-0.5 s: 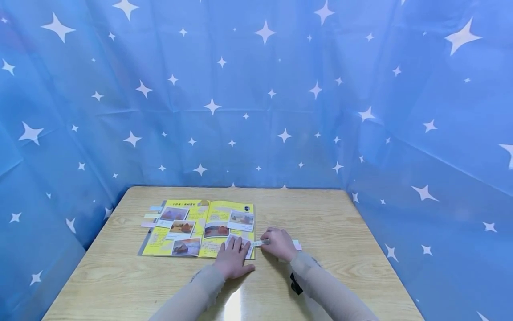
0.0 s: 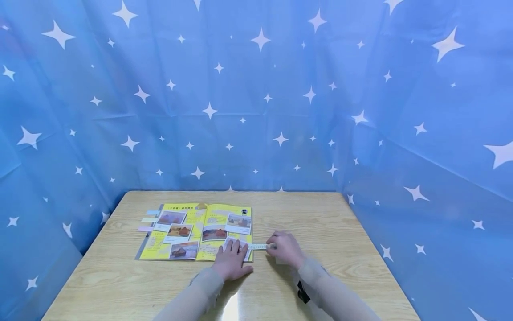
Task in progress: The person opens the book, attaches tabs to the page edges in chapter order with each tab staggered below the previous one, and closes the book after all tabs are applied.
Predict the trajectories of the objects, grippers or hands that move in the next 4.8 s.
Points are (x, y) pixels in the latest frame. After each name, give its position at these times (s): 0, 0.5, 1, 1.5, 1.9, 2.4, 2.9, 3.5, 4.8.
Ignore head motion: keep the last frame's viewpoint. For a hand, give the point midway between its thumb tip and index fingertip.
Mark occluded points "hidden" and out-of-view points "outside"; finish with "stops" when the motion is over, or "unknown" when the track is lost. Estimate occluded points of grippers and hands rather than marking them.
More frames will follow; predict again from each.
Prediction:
left hand: (256, 257) (255, 257) (253, 258) (258, 251) (254, 257) (208, 227) (161, 238) (158, 237) (127, 276)
right hand: (272, 249) (253, 266) (252, 268) (252, 269) (253, 268) (253, 268) (237, 270) stops

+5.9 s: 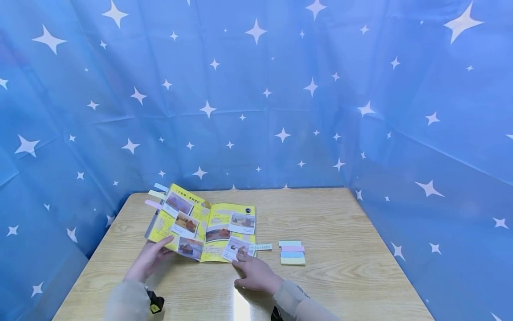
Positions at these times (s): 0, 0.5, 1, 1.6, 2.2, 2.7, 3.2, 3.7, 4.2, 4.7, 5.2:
purple-covered book with yellow pages: (204, 228) (207, 226) (213, 226) (225, 226) (230, 230) stops
left hand: (178, 231) (192, 237) (203, 238) (220, 238) (238, 243) (242, 246) (241, 252) (240, 253) (244, 257) (245, 257) unknown
right hand: (239, 274) (238, 274) (238, 274) (239, 274) (240, 274) (240, 274) (251, 280) (260, 278) (256, 272) (254, 275) unknown

